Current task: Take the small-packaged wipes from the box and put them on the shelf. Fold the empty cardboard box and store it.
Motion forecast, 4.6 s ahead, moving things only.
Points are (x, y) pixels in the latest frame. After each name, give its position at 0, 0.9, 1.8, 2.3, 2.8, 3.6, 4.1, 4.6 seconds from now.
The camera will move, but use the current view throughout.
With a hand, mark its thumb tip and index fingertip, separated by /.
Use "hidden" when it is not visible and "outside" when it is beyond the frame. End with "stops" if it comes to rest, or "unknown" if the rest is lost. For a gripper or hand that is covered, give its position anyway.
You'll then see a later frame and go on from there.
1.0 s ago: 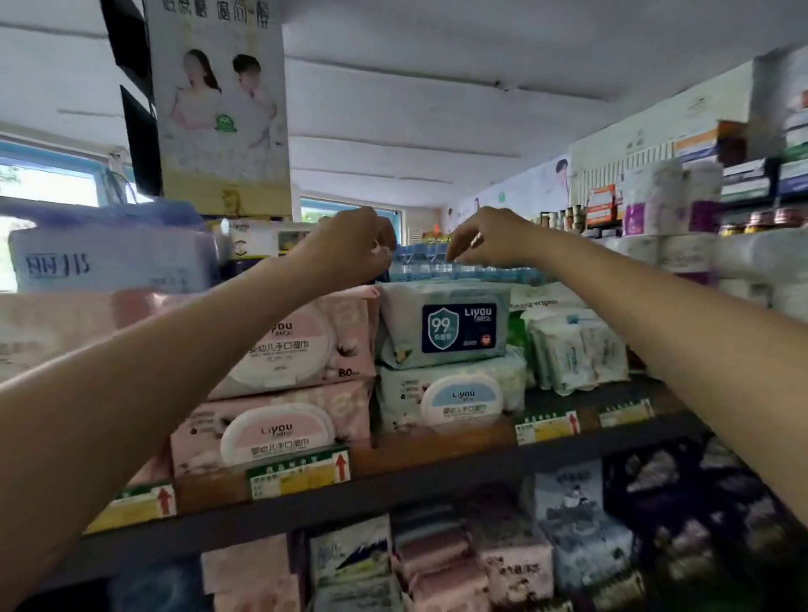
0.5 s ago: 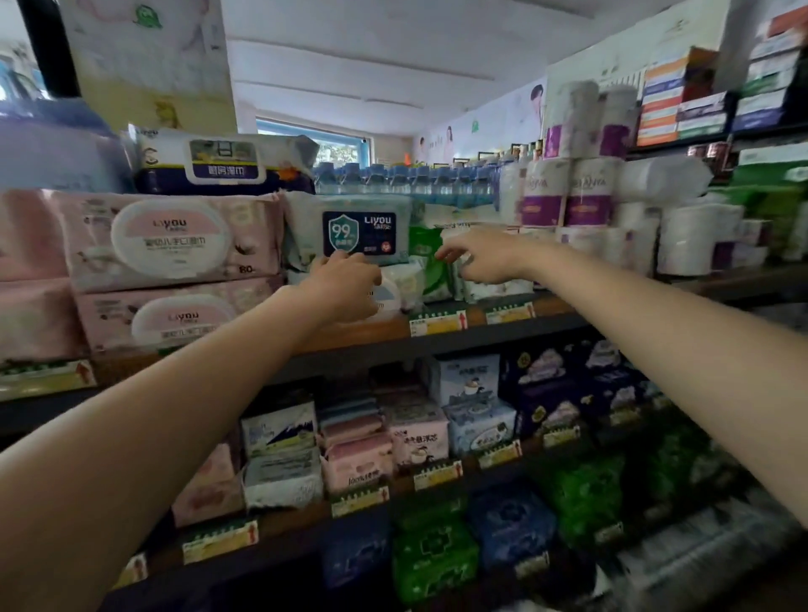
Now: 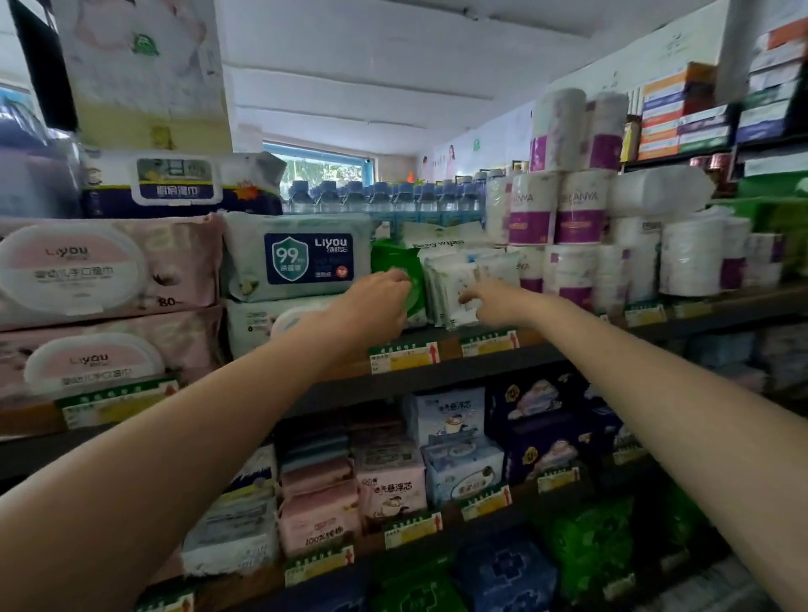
left hand: (401, 302)/(406, 284) (442, 317)/(451, 249) (465, 294)/(455, 247) (538, 305)/(530, 289) outside unknown
right hand: (488, 307)/(458, 297) (460, 320)/(465, 304) (503, 290)/(492, 253) (555, 304)/(546, 306) unknown

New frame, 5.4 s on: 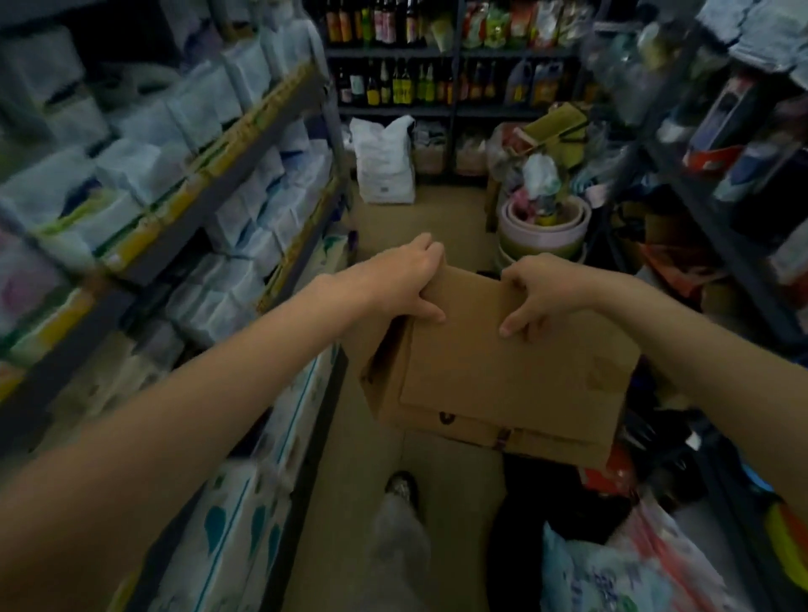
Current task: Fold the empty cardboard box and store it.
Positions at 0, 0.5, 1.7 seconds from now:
brown cardboard box: (502, 363) (493, 90) (502, 10)
left hand: (453, 311)/(441, 265) (452, 95)/(458, 83) (498, 37)/(496, 37)
right hand: (496, 334)/(499, 311) (492, 94)/(503, 105) (503, 43)/(507, 38)

